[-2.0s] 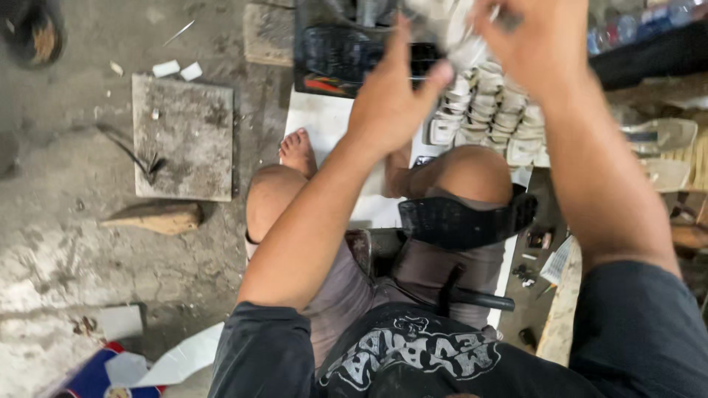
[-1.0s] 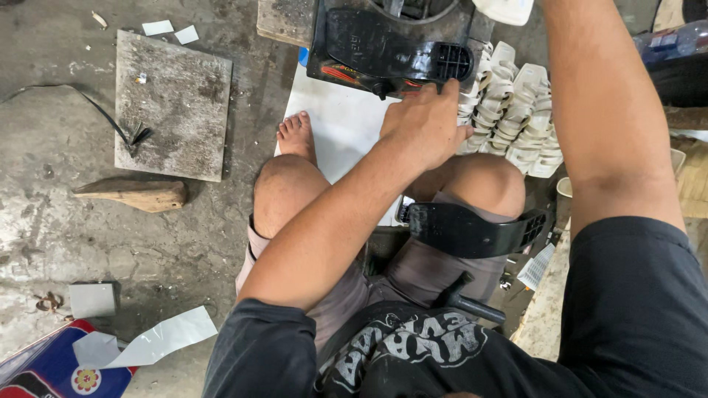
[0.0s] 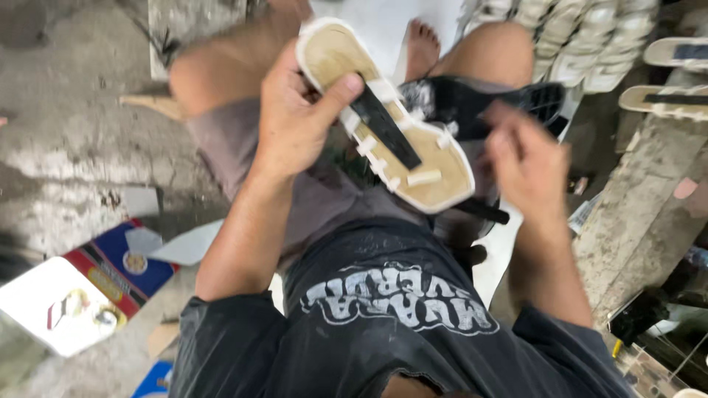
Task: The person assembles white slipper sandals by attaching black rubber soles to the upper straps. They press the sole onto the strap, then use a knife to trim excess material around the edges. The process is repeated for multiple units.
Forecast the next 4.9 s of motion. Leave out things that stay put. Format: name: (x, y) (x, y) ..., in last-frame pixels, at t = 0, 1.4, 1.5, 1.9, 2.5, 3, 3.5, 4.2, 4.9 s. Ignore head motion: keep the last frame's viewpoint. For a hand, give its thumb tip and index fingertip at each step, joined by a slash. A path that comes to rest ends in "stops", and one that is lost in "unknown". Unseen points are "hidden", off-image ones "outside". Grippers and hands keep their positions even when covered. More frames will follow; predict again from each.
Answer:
white strappy sandal upper: (385, 119) (403, 149) (397, 154) (394, 159) (403, 157) (394, 136) (433, 144) (420, 133) (428, 148)
black rubber sole: (476, 107) (428, 187) (421, 182) (403, 175) (419, 154) (414, 160) (462, 141) (422, 138) (428, 125)
left hand: (361, 79)/(345, 41) (385, 158)/(396, 116) (379, 161)/(400, 123) (382, 167)/(407, 125) (414, 189)/(412, 136) (393, 162)/(392, 123) (379, 225)/(378, 159) (425, 176)/(406, 157) (422, 174)/(413, 123)
right hand: (486, 128)/(492, 113) (457, 196)/(458, 168) (450, 194)/(456, 164) (445, 188)/(453, 156) (440, 195)/(449, 154) (437, 203)/(442, 155) (504, 135)/(511, 124) (454, 121)/(463, 114) (468, 159)/(472, 148)

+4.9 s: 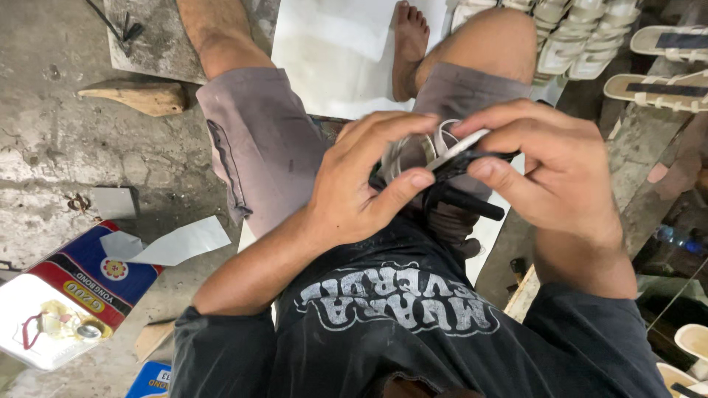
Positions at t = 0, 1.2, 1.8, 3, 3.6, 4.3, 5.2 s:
white strappy sandal upper: (434, 153) (422, 123) (417, 149) (455, 140) (464, 136) (506, 226) (444, 155)
black rubber sole: (459, 166) (422, 156) (419, 125) (473, 132) (491, 120) (566, 151) (436, 143)
left hand: (427, 181)/(417, 127) (407, 131)/(401, 117) (330, 85)/(324, 71) (469, 145)/(465, 136) (478, 137)/(476, 124) (497, 228)/(496, 176) (440, 169)/(426, 128)
right hand: (477, 164)/(481, 151) (451, 132)/(470, 126) (464, 169)/(487, 133) (508, 157)/(508, 130) (543, 140)/(534, 109) (539, 255)/(551, 195) (440, 154)/(452, 127)

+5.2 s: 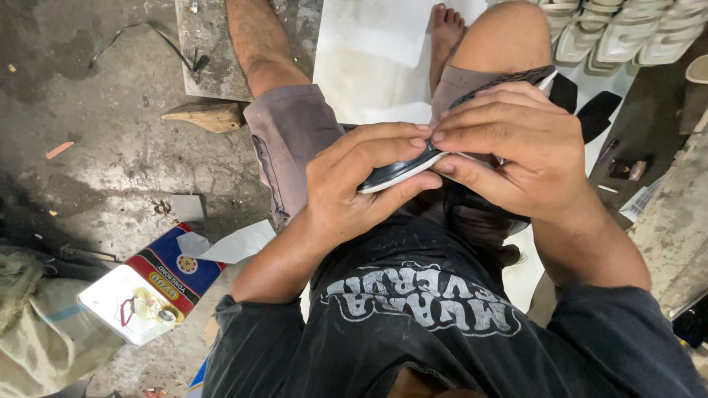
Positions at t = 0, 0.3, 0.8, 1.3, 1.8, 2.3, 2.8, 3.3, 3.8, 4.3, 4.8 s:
white strappy sandal upper: (437, 166) (438, 167) (449, 168) (467, 173) (463, 200) (465, 188) (445, 150) (475, 85) (397, 144) (398, 159) (387, 169)
black rubber sole: (429, 155) (421, 160) (430, 155) (440, 160) (450, 175) (447, 160) (465, 116) (433, 102) (403, 90) (377, 78) (394, 136)
left hand: (435, 179)/(414, 141) (426, 168)/(411, 154) (410, 190)/(409, 144) (437, 184)/(424, 156) (426, 203)/(458, 156) (429, 191)/(414, 148) (424, 139)/(446, 107) (435, 143)/(420, 86) (366, 110)/(382, 101) (381, 115)/(390, 98) (407, 173)/(364, 77)
right hand: (435, 165)/(444, 139) (429, 168)/(440, 150) (438, 170)/(455, 142) (443, 180)/(459, 145) (481, 184)/(501, 143) (500, 182)/(510, 144) (489, 134)/(500, 111) (507, 150)/(548, 74) (434, 186)/(429, 171) (430, 186)/(423, 183) (424, 222)/(417, 185)

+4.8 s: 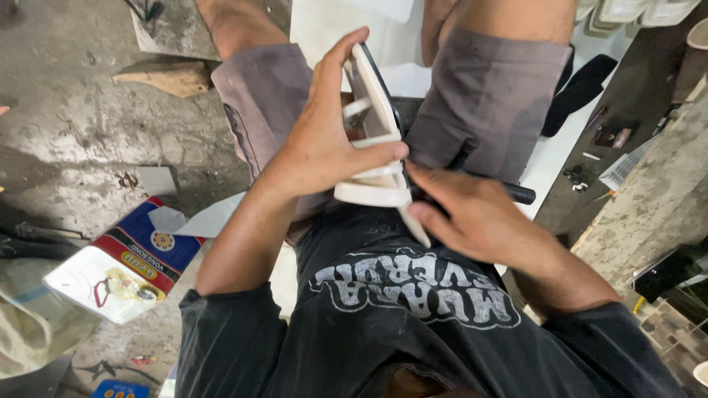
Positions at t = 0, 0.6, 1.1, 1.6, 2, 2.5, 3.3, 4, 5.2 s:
white strappy sandal upper: (378, 144) (371, 164) (361, 166) (359, 168) (362, 174) (367, 175) (370, 168) (387, 149) (401, 196)
black rubber sole: (387, 105) (391, 163) (377, 165) (377, 168) (381, 171) (386, 173) (392, 162) (408, 133) (437, 179)
black-handled hand tool: (511, 192) (506, 201) (417, 212) (423, 191) (429, 183) (437, 177) (454, 164) (491, 162) (592, 166)
left hand: (400, 148)/(352, 28) (380, 221)/(373, 111) (374, 223)/(355, 114) (372, 214)/(363, 141) (373, 201)/(370, 142) (377, 197)/(380, 145) (385, 183)/(349, 88) (405, 178)/(386, 82) (423, 156)/(419, 122)
right hand: (417, 204)/(410, 162) (466, 207)/(470, 180) (401, 228)/(396, 215) (404, 227)/(398, 217) (407, 214)/(402, 200) (407, 207)/(402, 196) (417, 190)/(414, 175) (436, 178)/(434, 164) (473, 169)/(472, 147)

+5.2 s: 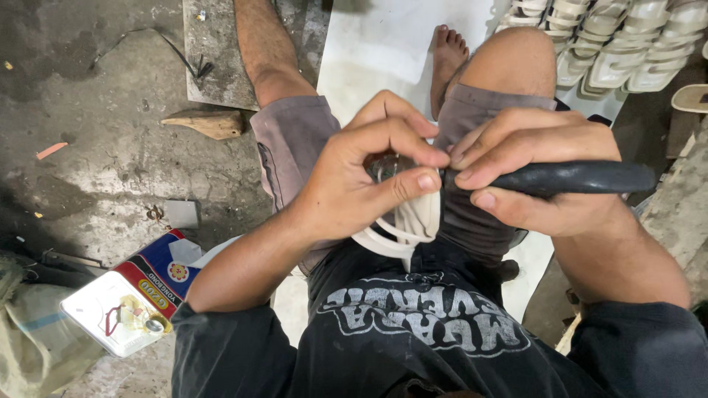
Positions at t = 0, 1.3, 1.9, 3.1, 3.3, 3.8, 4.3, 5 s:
white strappy sandal upper: (412, 219) (382, 183) (381, 180) (398, 190) (405, 191) (412, 194) (415, 196) (420, 191)
black rubber sole: (445, 205) (424, 241) (390, 171) (413, 190) (419, 190) (427, 187) (433, 184) (439, 174)
black-handled hand tool: (559, 178) (487, 236) (474, 253) (492, 248) (496, 241) (502, 236) (505, 233) (511, 228)
left hand: (432, 184)/(428, 156) (423, 250)/(443, 211) (403, 195)/(351, 128) (416, 243)/(396, 134) (421, 243)/(407, 140) (421, 244)/(420, 153) (419, 239)/(431, 166) (409, 205)/(410, 118)
right hand: (477, 197)/(475, 177) (445, 254)/(438, 242) (432, 228)/(440, 211) (445, 256)/(442, 244) (448, 252)/(446, 240) (453, 247)/(452, 234) (455, 246)/(451, 233) (459, 241)/(456, 229)

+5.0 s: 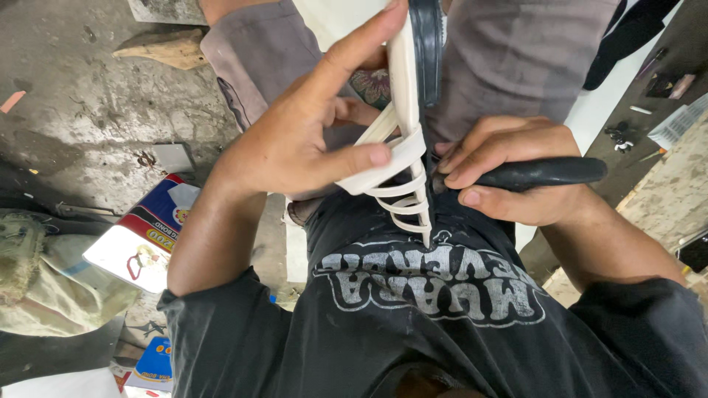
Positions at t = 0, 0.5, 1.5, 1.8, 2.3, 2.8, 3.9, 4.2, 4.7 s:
white strappy sandal upper: (403, 138) (401, 147) (409, 161) (405, 167) (411, 184) (421, 179) (441, 187) (444, 173) (412, 182)
black rubber sole: (428, 111) (427, 114) (435, 128) (433, 128) (448, 137) (452, 123) (477, 105) (483, 90) (421, 80)
black-handled hand tool: (531, 174) (531, 179) (543, 170) (545, 166) (561, 159) (584, 173) (643, 144) (698, 68) (508, 139)
left hand: (390, 156)/(377, 26) (419, 181)/(381, 42) (415, 170)/(406, 57) (407, 161)/(407, 62) (428, 172)/(430, 75) (435, 156)/(418, 75) (465, 167)/(460, 68) (469, 170)/(458, 34) (453, 118)/(414, 56)
right hand: (461, 194)/(456, 178) (458, 206)/(453, 192) (463, 188)/(457, 171) (464, 183)/(460, 164) (471, 184)/(463, 166) (495, 166)/(496, 143) (489, 118)/(499, 82) (572, 67)/(594, 8) (500, 153)/(499, 111)

